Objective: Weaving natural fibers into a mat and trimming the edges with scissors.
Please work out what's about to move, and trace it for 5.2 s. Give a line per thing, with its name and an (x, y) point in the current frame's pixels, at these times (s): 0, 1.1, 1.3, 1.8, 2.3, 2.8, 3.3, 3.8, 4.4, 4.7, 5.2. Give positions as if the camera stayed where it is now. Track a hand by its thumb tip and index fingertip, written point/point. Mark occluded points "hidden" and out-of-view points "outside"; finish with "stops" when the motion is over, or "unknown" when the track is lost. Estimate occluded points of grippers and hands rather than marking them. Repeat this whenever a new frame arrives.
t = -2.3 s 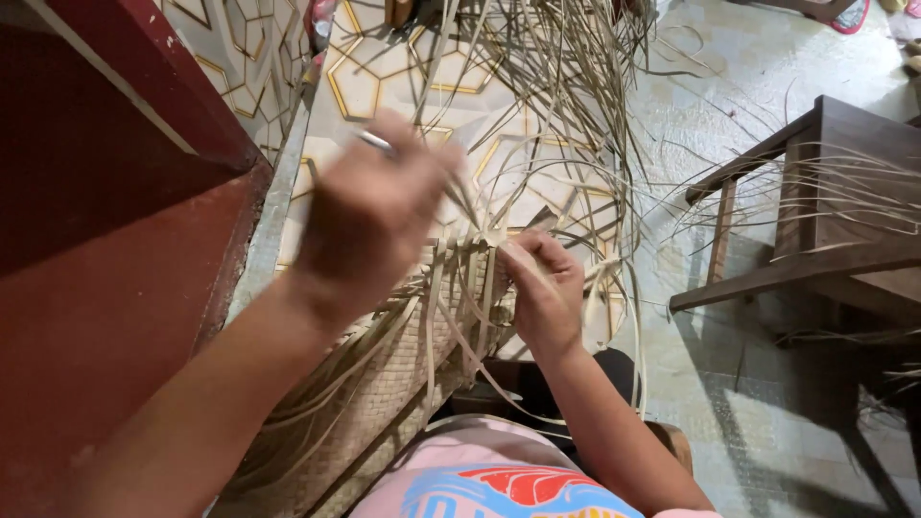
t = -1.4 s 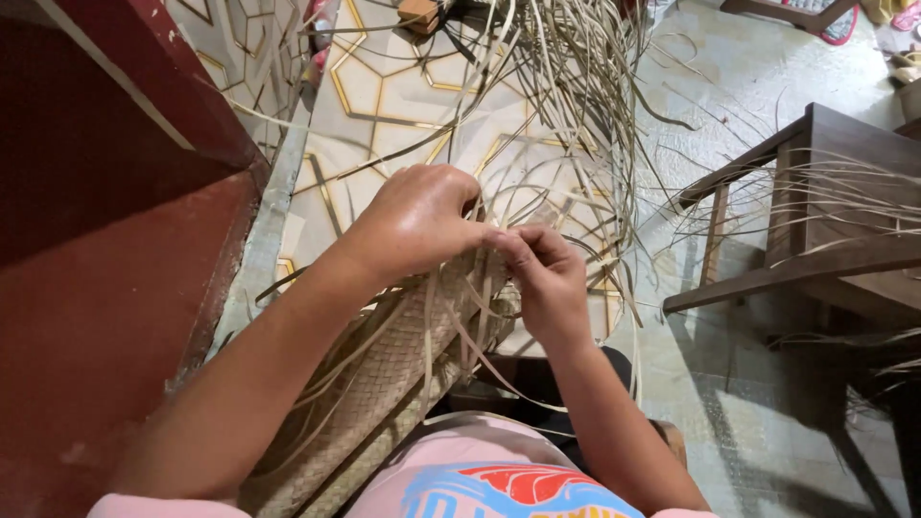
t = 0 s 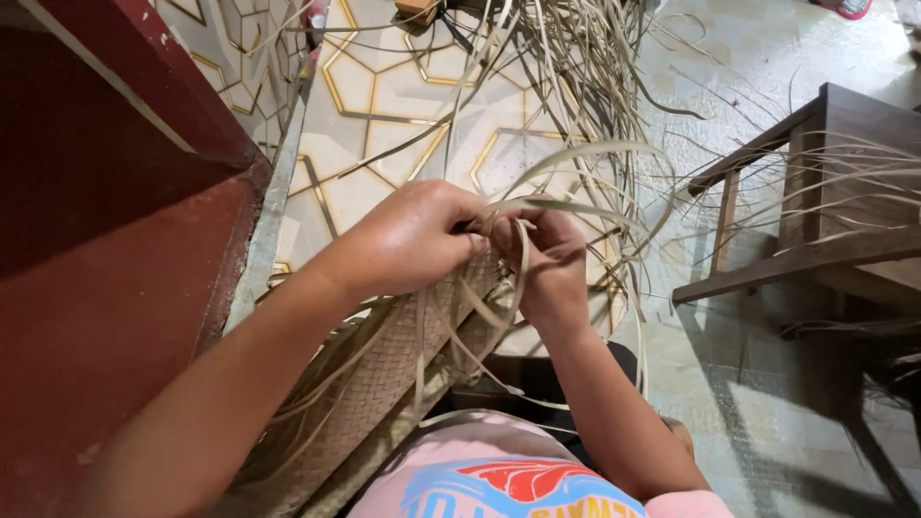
woven straw mat with loose strands: (391, 366) (375, 384) (377, 381) (377, 374) (369, 377) (362, 384) (352, 400) (362, 391) stops
left hand: (477, 243)/(485, 251) (480, 252)/(439, 255) (463, 238)/(448, 240) (432, 235)/(426, 236) (430, 239)/(419, 261) (425, 242)/(421, 272) (439, 255)/(423, 283) (443, 251)/(434, 267) (443, 250)/(438, 261) (453, 256)/(464, 257) (457, 252)/(454, 256)
right hand: (489, 219)/(495, 221) (491, 252)/(498, 232) (493, 247)/(504, 235) (483, 241)/(483, 234) (566, 131)/(565, 140) (721, 262)/(720, 186) (460, 299)/(464, 308) (554, 196)/(577, 207) (482, 219)/(498, 231) (471, 313)/(479, 292) (491, 286)/(482, 291)

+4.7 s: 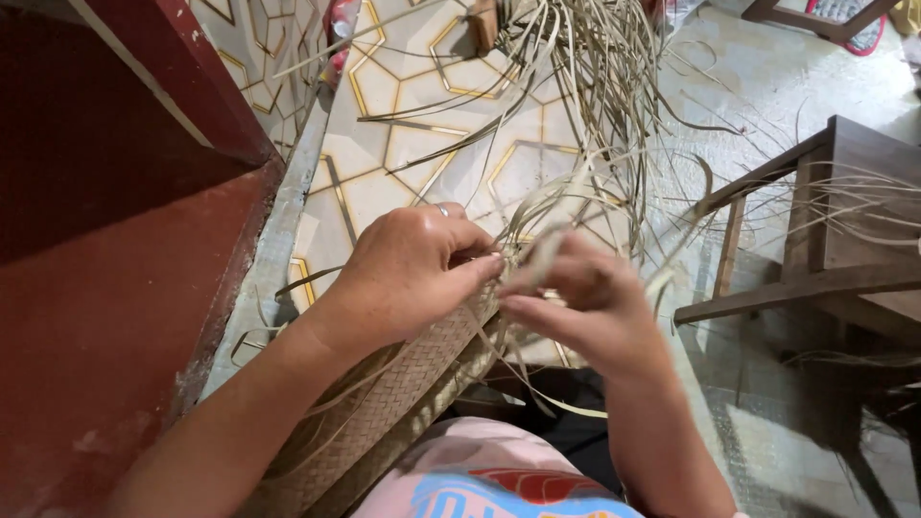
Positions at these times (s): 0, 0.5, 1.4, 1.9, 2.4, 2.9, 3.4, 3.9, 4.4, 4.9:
woven straw mat with loose strands: (400, 380) (396, 386) (398, 389) (399, 382) (403, 413) (404, 390) (404, 384) (404, 395) (405, 381) (407, 383)
left hand: (487, 260)/(496, 262) (490, 257)/(485, 261) (485, 262)/(489, 256) (493, 256)/(493, 263) (493, 247)/(507, 250) (499, 252)/(501, 256) (499, 250)/(505, 261) (480, 249)/(499, 258) (493, 245)/(489, 255) (504, 247)/(499, 248)
right hand: (508, 316)/(517, 297) (522, 292)/(512, 297) (530, 234)/(537, 233) (551, 302)/(571, 285) (554, 250)/(552, 245) (509, 247)/(518, 232) (509, 302)/(527, 289) (524, 235)/(532, 251) (560, 256)/(606, 270) (557, 291)/(546, 278)

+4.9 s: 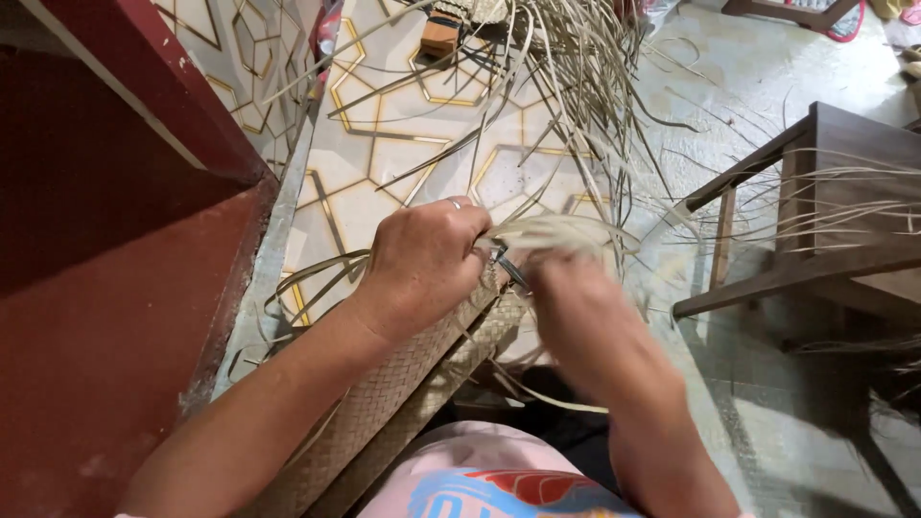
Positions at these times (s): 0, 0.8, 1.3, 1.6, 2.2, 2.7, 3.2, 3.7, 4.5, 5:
woven straw mat with loose strands: (391, 383) (385, 366) (395, 366) (400, 397) (418, 367) (414, 376) (402, 372) (400, 370) (406, 376) (411, 368)
left hand: (479, 245)/(475, 247) (425, 235)/(413, 242) (421, 221)/(423, 218) (486, 236)/(502, 233) (505, 204)/(523, 221) (505, 239)/(506, 238) (451, 214)/(476, 220) (493, 240)/(473, 263) (480, 241)/(490, 244) (479, 253)/(495, 266)
right hand: (527, 284)/(518, 272) (479, 238)/(482, 242) (478, 246)/(484, 239) (489, 256)/(486, 248) (486, 262)/(490, 258) (498, 261)/(498, 257) (506, 256)/(505, 246) (513, 251)/(512, 251) (514, 258)/(510, 245) (515, 262)/(521, 245)

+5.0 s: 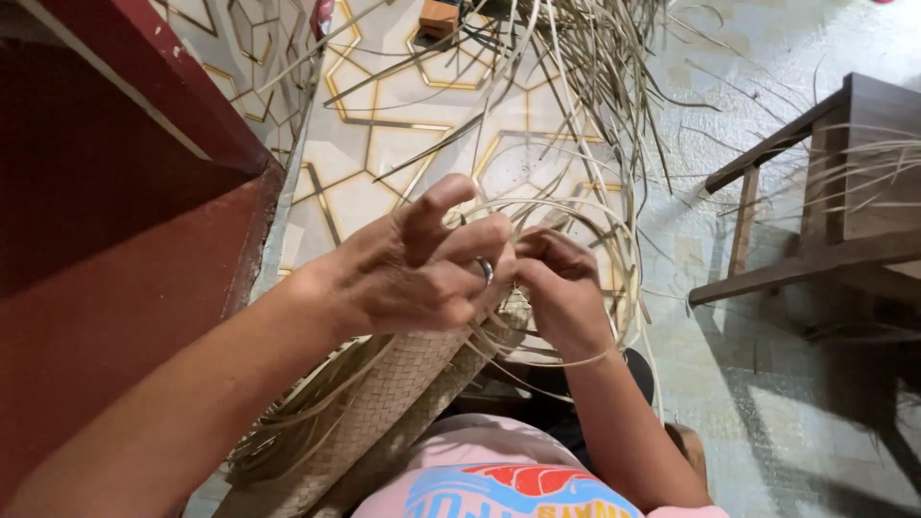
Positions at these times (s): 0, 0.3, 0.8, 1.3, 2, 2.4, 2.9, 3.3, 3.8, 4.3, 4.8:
woven straw mat with loose strands: (394, 381) (387, 382) (372, 381) (378, 390) (381, 380) (378, 387) (370, 385) (374, 395) (373, 386) (371, 388) (358, 393)
left hand: (466, 259)/(482, 273) (477, 247)/(486, 257) (148, 114)/(192, 145) (474, 250)/(451, 253) (474, 247)/(470, 261) (468, 254)/(460, 259) (457, 253)/(436, 229) (448, 253)/(448, 235) (436, 237)/(428, 234) (436, 248)/(435, 254) (419, 237)/(443, 260)
right hand: (507, 265)/(514, 248) (511, 257)/(510, 246) (502, 244)/(502, 251) (506, 247)/(506, 243) (517, 282)/(509, 285) (515, 154)/(534, 168) (484, 249)/(492, 246) (494, 249)/(509, 248) (496, 250)/(507, 255) (478, 248)/(498, 255) (477, 241)/(477, 233)

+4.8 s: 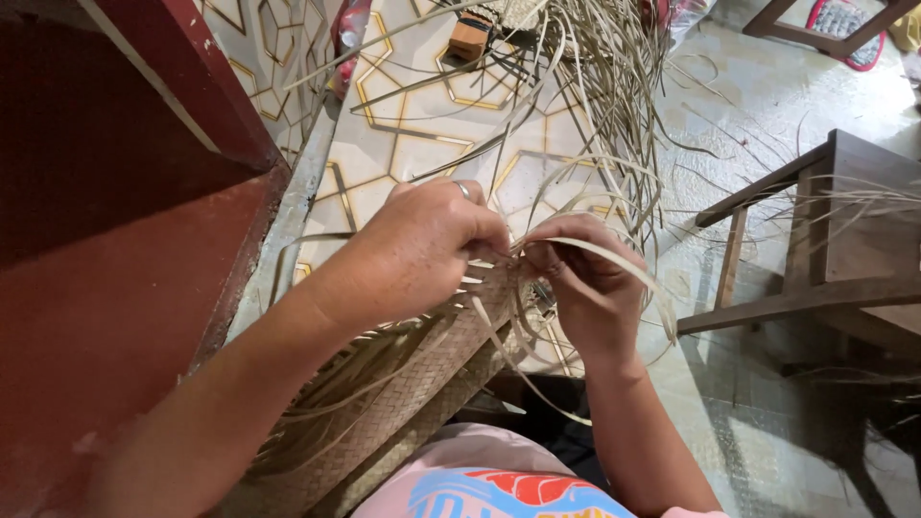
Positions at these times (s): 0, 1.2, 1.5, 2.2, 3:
woven straw mat with loose strands: (409, 380) (409, 389) (412, 388) (419, 404) (427, 385)
left hand: (476, 238)/(497, 260) (506, 245)/(513, 261) (513, 252)/(518, 256) (526, 259)/(527, 267) (529, 255)/(525, 254)
right hand: (531, 246)/(531, 239) (532, 277)/(534, 270) (552, 275)/(558, 264) (547, 244)/(547, 240) (547, 294)/(545, 287)

